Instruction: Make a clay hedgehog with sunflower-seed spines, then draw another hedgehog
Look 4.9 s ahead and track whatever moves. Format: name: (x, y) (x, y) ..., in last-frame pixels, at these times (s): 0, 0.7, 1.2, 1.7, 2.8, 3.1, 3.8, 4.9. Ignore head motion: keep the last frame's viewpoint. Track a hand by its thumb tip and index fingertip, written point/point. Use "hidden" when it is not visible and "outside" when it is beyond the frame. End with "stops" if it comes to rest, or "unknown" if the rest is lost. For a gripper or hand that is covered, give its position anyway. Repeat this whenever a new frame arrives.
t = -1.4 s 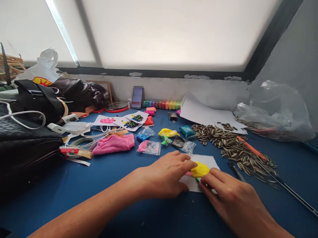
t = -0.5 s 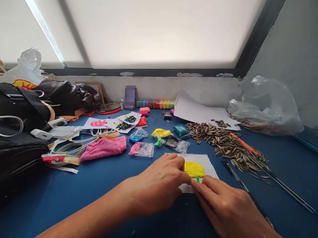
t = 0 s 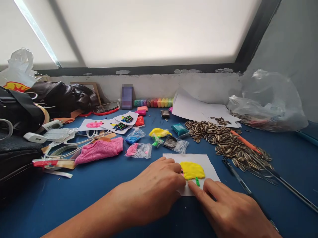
clear bag of black clay: (175, 144) (175, 144) (175, 144) (175, 144) (175, 144) (178, 145) (176, 141) (176, 136)
small bag of green clay: (157, 141) (157, 141) (157, 141) (157, 141) (157, 141) hidden hidden (164, 137)
left hand: (180, 191)/(183, 195) (182, 190)/(180, 199) (178, 189)/(177, 198) (178, 190)/(178, 198) (175, 165)/(174, 175) (164, 152)/(172, 150) (162, 151)/(173, 144) (182, 158)/(187, 153)
right hand: (208, 195)/(191, 182) (204, 201)/(193, 192) (214, 193)/(202, 187) (214, 195)/(196, 184) (220, 171)/(219, 185) (217, 170)/(216, 181) (216, 167)/(214, 176) (216, 155)/(210, 159)

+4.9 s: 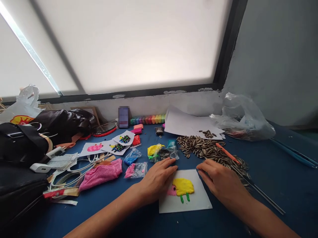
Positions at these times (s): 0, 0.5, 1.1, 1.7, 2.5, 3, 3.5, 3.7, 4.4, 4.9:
left hand: (172, 174)/(178, 168) (170, 179)/(180, 169) (170, 173)/(173, 176) (167, 174)/(170, 174) (169, 169)/(170, 173) (167, 172)/(172, 174) (170, 176)/(170, 178) (169, 176)/(172, 178) (169, 175)/(171, 178) (169, 178)/(172, 180)
right hand: (200, 169)/(196, 172) (192, 155)/(184, 153) (190, 160)/(184, 163) (180, 176)/(176, 180) (184, 173)/(179, 177) (181, 175)/(175, 178) (180, 176)/(174, 181) (180, 175)/(175, 181) (181, 175)/(175, 179) (179, 176)/(174, 183)

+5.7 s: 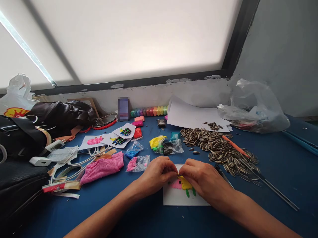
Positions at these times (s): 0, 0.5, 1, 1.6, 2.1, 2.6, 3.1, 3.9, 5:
striped sunflower seed: hidden hidden hidden hidden (183, 167) (180, 171) stops
right hand: (184, 174)/(181, 180) (185, 175)/(185, 182) (186, 168)/(185, 175) (197, 152)/(195, 155) (186, 166)/(182, 170) (185, 169)/(179, 174) (184, 171)/(178, 176) (182, 173)/(179, 179) (192, 149)/(190, 150)

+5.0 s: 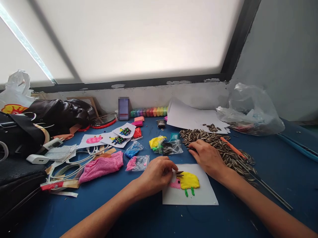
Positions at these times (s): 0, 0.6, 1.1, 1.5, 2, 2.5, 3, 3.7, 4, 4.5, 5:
striped sunflower seed: hidden (189, 169) (182, 175) (180, 176) stops
right hand: (191, 149)/(189, 150) (192, 167)/(190, 171) (185, 174)/(184, 180) (184, 174)/(184, 181) (184, 175)/(184, 182) (187, 176)/(185, 183) (185, 174)/(187, 180) (197, 153)/(191, 152) (194, 148)/(184, 143) (192, 150)/(190, 153) (195, 150)/(190, 154)

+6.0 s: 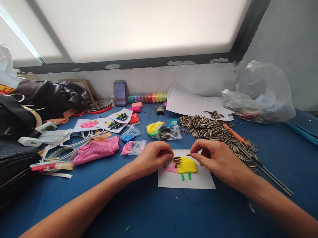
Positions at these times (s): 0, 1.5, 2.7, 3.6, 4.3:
striped sunflower seed: (189, 155) (187, 155) (182, 156) (180, 157) (179, 157)
left hand: (170, 156)/(173, 159) (171, 153)/(176, 155) (170, 155)/(179, 155) stops
right hand: (192, 153)/(192, 158) (191, 154)/(187, 158) (188, 154)/(184, 158) (185, 154)/(180, 159) (184, 154)/(179, 158)

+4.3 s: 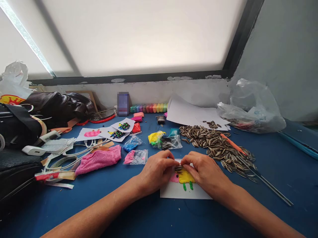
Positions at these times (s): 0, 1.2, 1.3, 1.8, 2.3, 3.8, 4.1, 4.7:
striped sunflower seed: hidden (195, 152) (194, 152) (191, 161) (185, 168) stops
left hand: (171, 165)/(181, 166) (172, 164)/(179, 166) (172, 164)/(179, 166) (171, 165)/(179, 165) (171, 164)/(178, 165) (174, 164)/(177, 169) stops
right hand: (185, 163)/(180, 168) (200, 152)/(193, 152) (199, 151)/(193, 152) (195, 159)/(191, 164) (191, 166)/(186, 171) (187, 167)/(188, 174) (187, 166)/(188, 175) (187, 168)/(187, 171)

